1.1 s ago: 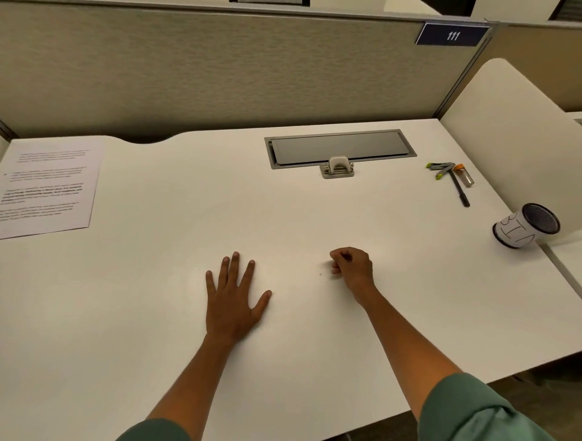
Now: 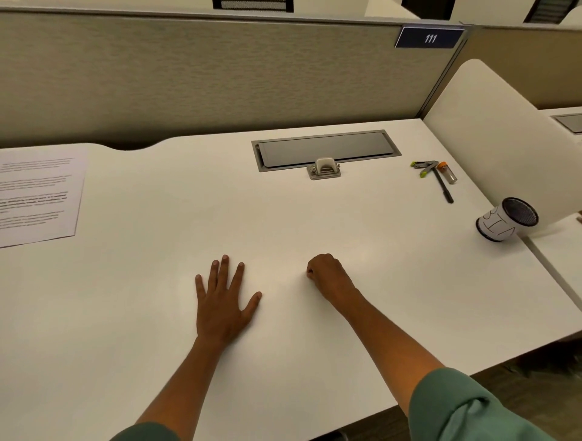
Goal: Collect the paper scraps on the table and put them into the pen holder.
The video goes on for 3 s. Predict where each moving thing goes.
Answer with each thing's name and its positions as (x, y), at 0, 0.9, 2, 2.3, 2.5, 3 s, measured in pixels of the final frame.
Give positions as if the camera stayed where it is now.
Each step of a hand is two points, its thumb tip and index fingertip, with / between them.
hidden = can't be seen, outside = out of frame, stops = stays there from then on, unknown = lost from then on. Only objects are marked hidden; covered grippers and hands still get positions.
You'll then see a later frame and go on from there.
left hand: (255, 294)/(238, 265) (259, 292)/(240, 263) (469, 233)/(455, 198) (487, 229)/(472, 196) (486, 227)/(471, 195) (488, 223)/(471, 193)
right hand: (317, 272)/(316, 278) (348, 260)/(344, 259) (537, 206)/(539, 204) (548, 199)/(547, 200) (535, 203)/(530, 204) (529, 203)/(526, 203)

